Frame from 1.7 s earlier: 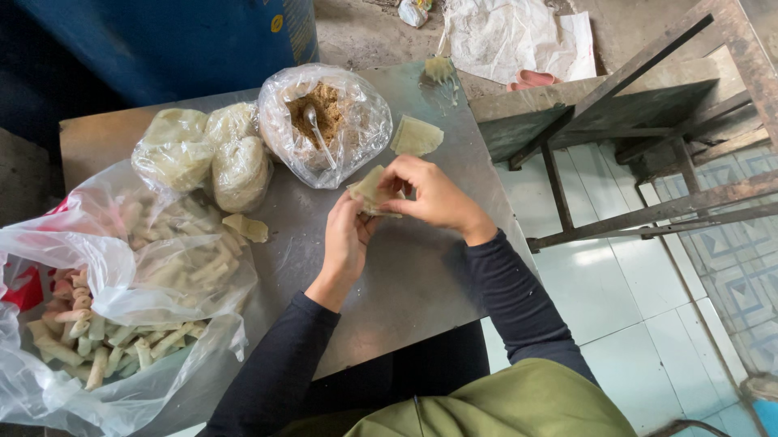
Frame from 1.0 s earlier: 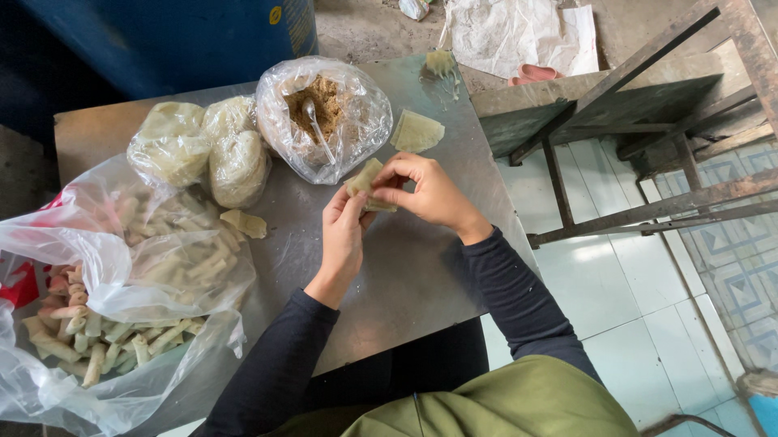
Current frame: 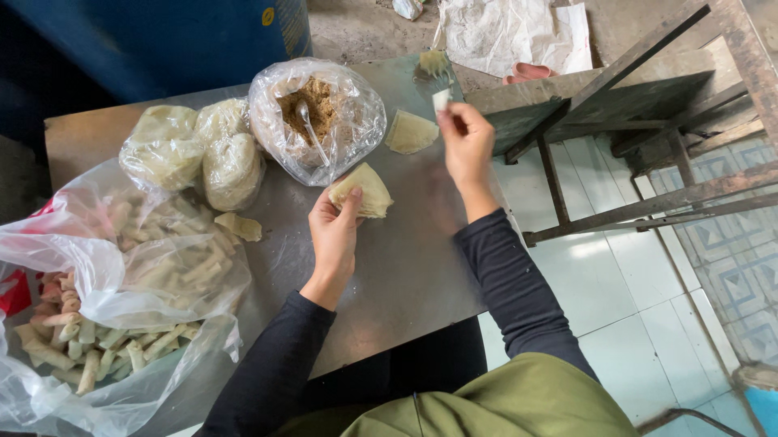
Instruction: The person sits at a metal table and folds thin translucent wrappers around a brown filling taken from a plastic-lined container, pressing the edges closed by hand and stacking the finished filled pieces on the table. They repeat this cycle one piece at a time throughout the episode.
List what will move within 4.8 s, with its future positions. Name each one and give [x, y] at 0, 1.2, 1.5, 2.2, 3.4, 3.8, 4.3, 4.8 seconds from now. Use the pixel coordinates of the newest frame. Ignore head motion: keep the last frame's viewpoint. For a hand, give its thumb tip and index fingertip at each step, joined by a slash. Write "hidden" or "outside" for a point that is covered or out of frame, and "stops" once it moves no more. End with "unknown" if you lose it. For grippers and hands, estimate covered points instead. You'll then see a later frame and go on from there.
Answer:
thin translucent wrapper: [441, 101] [414, 130] [414, 130] [414, 130] hidden hidden hidden hidden
thin translucent wrapper: hidden hidden [360, 180] [402, 157] [411, 133] [416, 136] stops
thin translucent wrapper: hidden hidden hidden hidden hidden hidden [371, 182] [447, 111]
right hand: [441, 112]/[440, 108] [375, 207]/[379, 182] [375, 205]/[376, 188] [409, 150]/[405, 147] [420, 151]/[407, 146] [373, 206]/[380, 190] [380, 187]/[379, 186] [441, 125]/[442, 118]

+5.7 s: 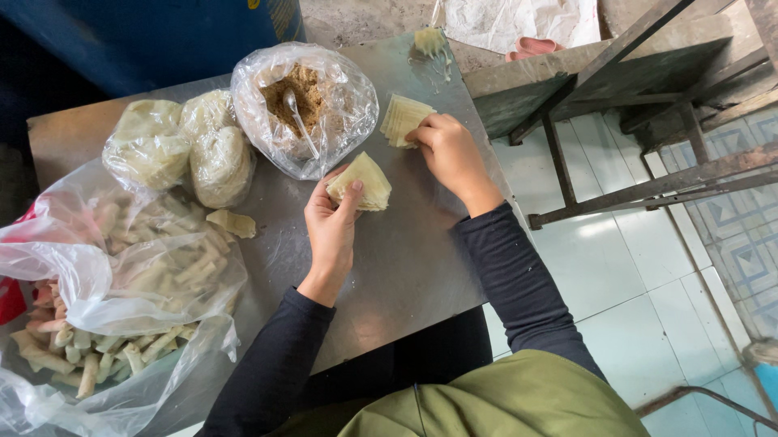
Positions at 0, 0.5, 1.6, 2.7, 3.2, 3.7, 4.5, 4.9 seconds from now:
thin translucent wrapper: hidden [364, 170] [410, 128] [411, 127] [418, 125] [418, 125] hidden hidden
thin translucent wrapper: hidden hidden hidden hidden [367, 170] [368, 176] [418, 131] [416, 134]
left hand: [356, 183]/[350, 166] [361, 191]/[358, 161] [357, 184]/[350, 165] [361, 184]/[353, 164] [366, 189]/[359, 160] [371, 189]/[363, 165] [364, 188]/[357, 167] [364, 188]/[357, 167]
right hand: [421, 144]/[410, 140] [376, 196]/[381, 172] [428, 142]/[416, 138] [422, 149]/[413, 145] [378, 191]/[382, 168] [387, 174]/[383, 172] [436, 147]/[423, 142] [436, 154]/[420, 148]

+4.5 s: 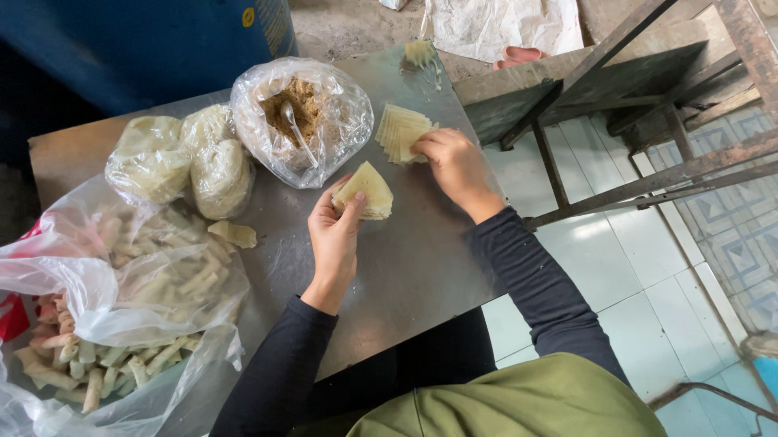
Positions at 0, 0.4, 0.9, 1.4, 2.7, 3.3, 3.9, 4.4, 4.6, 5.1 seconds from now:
stack of pale translucent wrappers: [365, 192] [363, 193] [375, 189] [378, 201] [369, 192] [375, 189] [371, 189] stops
thin translucent wrapper: hidden hidden hidden [389, 184] [415, 148] [415, 148] [415, 148] hidden hidden hidden
thin translucent wrapper: hidden hidden hidden hidden hidden [378, 180] [430, 157] [417, 149] [417, 150] [423, 158]
left hand: [360, 195]/[352, 175] [359, 196]/[352, 176] [372, 205]/[362, 172] [391, 210]/[376, 174] [358, 194]/[355, 175] [376, 204]/[371, 171] [363, 199]/[360, 173] [357, 196]/[353, 170] stops
right hand: [429, 153]/[416, 148] [429, 160]/[413, 155] [402, 189]/[402, 167] [401, 197]/[396, 193] [424, 171]/[412, 162] [390, 205]/[394, 182] [445, 148]/[437, 142] [429, 170]/[417, 161] [424, 175]/[414, 165] [454, 138]/[453, 130]

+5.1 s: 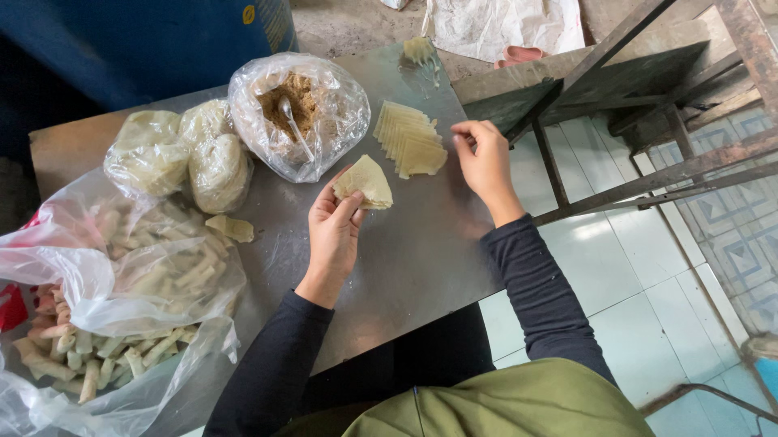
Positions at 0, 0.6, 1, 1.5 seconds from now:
left hand: [356, 193]/[352, 167] [357, 193]/[352, 167] [359, 196]/[356, 169] [384, 203]/[373, 169]
right hand: [453, 136]/[452, 128] [445, 145]/[448, 143] [423, 148]/[433, 134] [394, 203]/[393, 195]

